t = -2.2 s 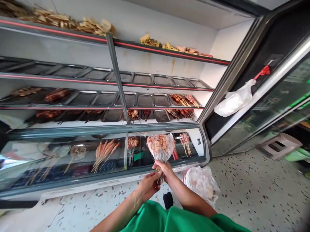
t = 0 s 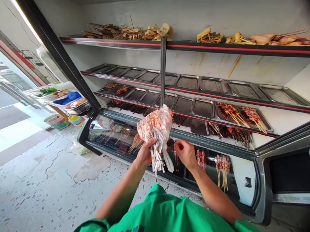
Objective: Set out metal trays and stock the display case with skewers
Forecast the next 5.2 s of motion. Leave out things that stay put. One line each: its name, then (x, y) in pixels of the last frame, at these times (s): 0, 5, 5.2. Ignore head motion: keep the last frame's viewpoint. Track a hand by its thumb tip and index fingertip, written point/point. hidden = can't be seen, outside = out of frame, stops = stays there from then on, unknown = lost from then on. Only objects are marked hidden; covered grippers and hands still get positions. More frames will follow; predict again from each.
bunch of red-and-white meat skewers with plastic bag: (155, 129) (170, 128) (165, 127)
left hand: (157, 140)/(161, 136) (166, 145)/(167, 138) (166, 144)/(166, 136)
right hand: (175, 145)/(173, 147) (216, 143)/(210, 142) (192, 145)/(190, 148)

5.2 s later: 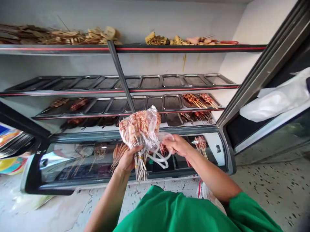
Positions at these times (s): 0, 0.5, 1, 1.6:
bunch of red-and-white meat skewers with plastic bag: (139, 131) (137, 133) (145, 131) (155, 133)
left hand: (143, 146)/(143, 138) (145, 145)/(144, 140) (154, 148)/(155, 146) (149, 143)/(150, 149)
right hand: (166, 138)/(166, 141) (154, 159)/(157, 159) (148, 157)/(152, 161) (162, 150)/(159, 151)

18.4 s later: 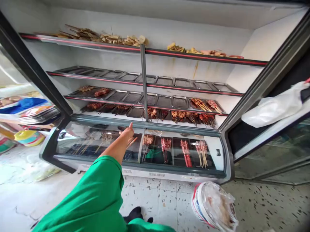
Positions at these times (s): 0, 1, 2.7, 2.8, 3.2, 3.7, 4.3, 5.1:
bunch of pale meat skewers with plastic bag: hidden (178, 223) (78, 170) (80, 169) (85, 177) (75, 182) (73, 171) (75, 180)

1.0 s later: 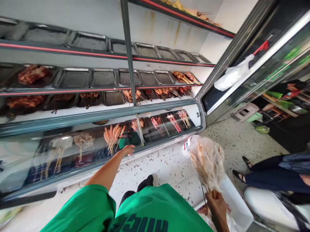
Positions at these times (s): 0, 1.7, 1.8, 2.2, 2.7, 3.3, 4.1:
bunch of pale meat skewers with plastic bag: (207, 162) (105, 184) (108, 182) (120, 184) (113, 194) (107, 187) (116, 191)
left hand: (140, 149)/(139, 148) (108, 229)/(118, 218) (112, 226)/(120, 215) (96, 208)/(101, 198) (80, 213)/(82, 222) outside/(112, 231) (121, 225)/(126, 225)
right hand: (206, 193)/(209, 196) (116, 223)/(125, 212) (116, 221)/(124, 210) (128, 226)/(132, 218) outside/(129, 224) (120, 230)/(128, 219) outside/(133, 226)

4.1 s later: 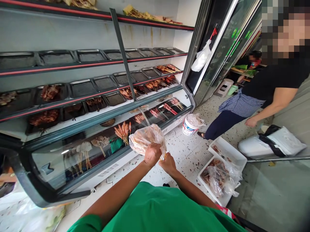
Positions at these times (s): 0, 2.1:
bunch of pale meat skewers with plastic bag: (148, 140) (173, 127)
left hand: (158, 150)/(160, 150) (176, 127)/(177, 126)
right hand: (163, 162)/(164, 157) (186, 145)/(186, 142)

